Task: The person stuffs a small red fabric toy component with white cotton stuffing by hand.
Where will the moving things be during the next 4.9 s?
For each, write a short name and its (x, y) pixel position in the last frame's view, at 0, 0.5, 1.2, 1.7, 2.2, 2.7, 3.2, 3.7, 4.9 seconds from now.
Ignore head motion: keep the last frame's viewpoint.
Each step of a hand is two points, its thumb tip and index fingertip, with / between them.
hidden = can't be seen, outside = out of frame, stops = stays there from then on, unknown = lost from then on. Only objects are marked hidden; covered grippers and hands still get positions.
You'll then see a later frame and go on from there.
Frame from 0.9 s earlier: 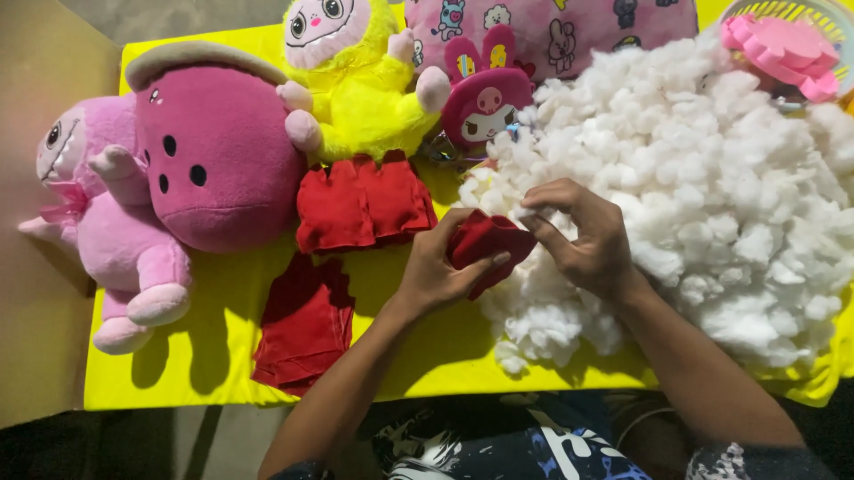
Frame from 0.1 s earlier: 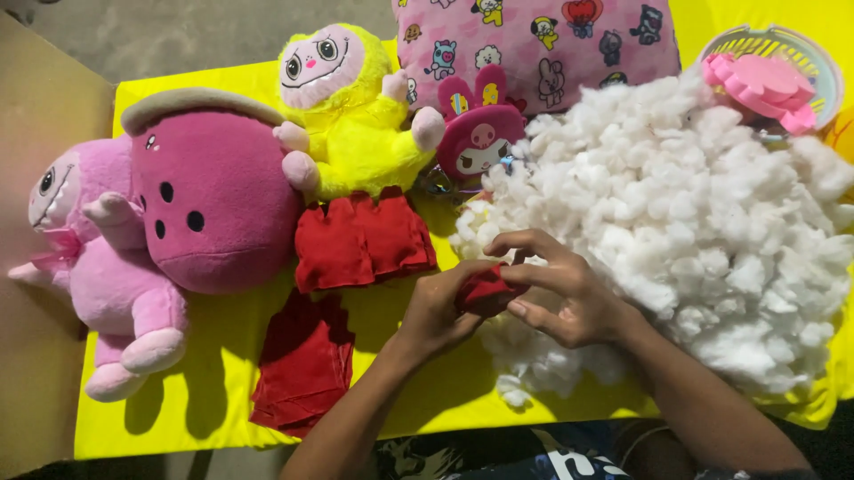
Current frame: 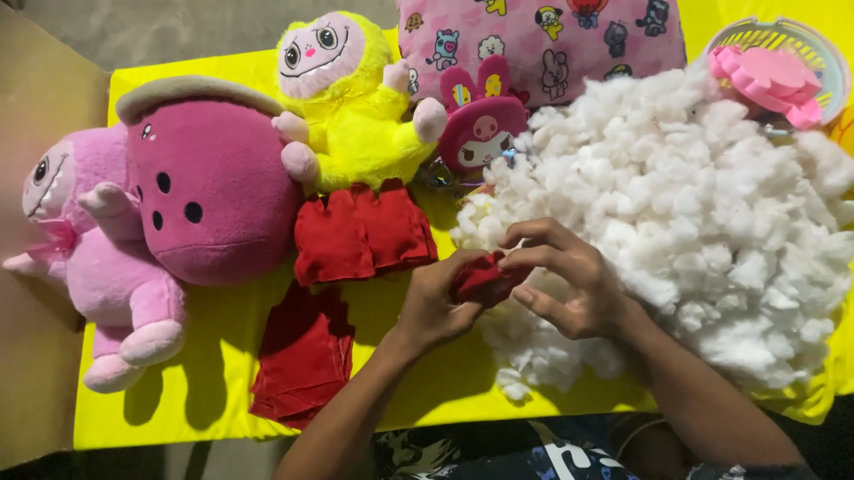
left hand: (498, 291)/(495, 262) (500, 297)/(508, 263) (499, 298)/(505, 263) (507, 290)/(494, 257) (499, 287)/(495, 255) (501, 288)/(505, 253) (496, 285)/(491, 250) (484, 279)/(490, 253) (484, 277)/(480, 257)
right hand: (517, 289)/(501, 264) (506, 299)/(499, 284) (497, 295)/(507, 291) (532, 254)/(523, 252) (533, 246)/(528, 239) (500, 283)/(496, 269) (504, 272)/(513, 266) (494, 280)/(501, 276) (553, 266)/(561, 233)

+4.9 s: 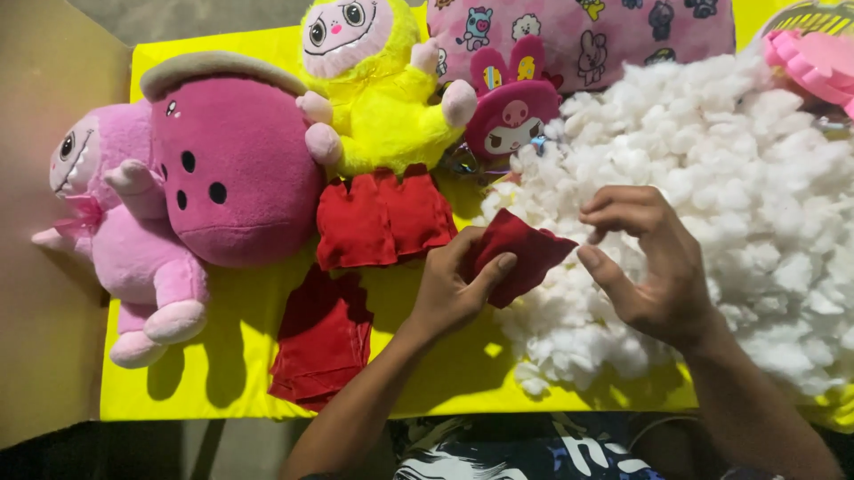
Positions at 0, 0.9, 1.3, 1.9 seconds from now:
small red fabric pouch: (518, 255) (494, 245) (497, 247) (505, 254)
left hand: (509, 263)/(506, 242) (511, 260)/(492, 231) (501, 267)/(489, 228) (506, 271)/(501, 232)
right hand: (584, 254)/(596, 220) (539, 295)/(526, 256) (555, 272)/(547, 262) (577, 255)/(557, 214)

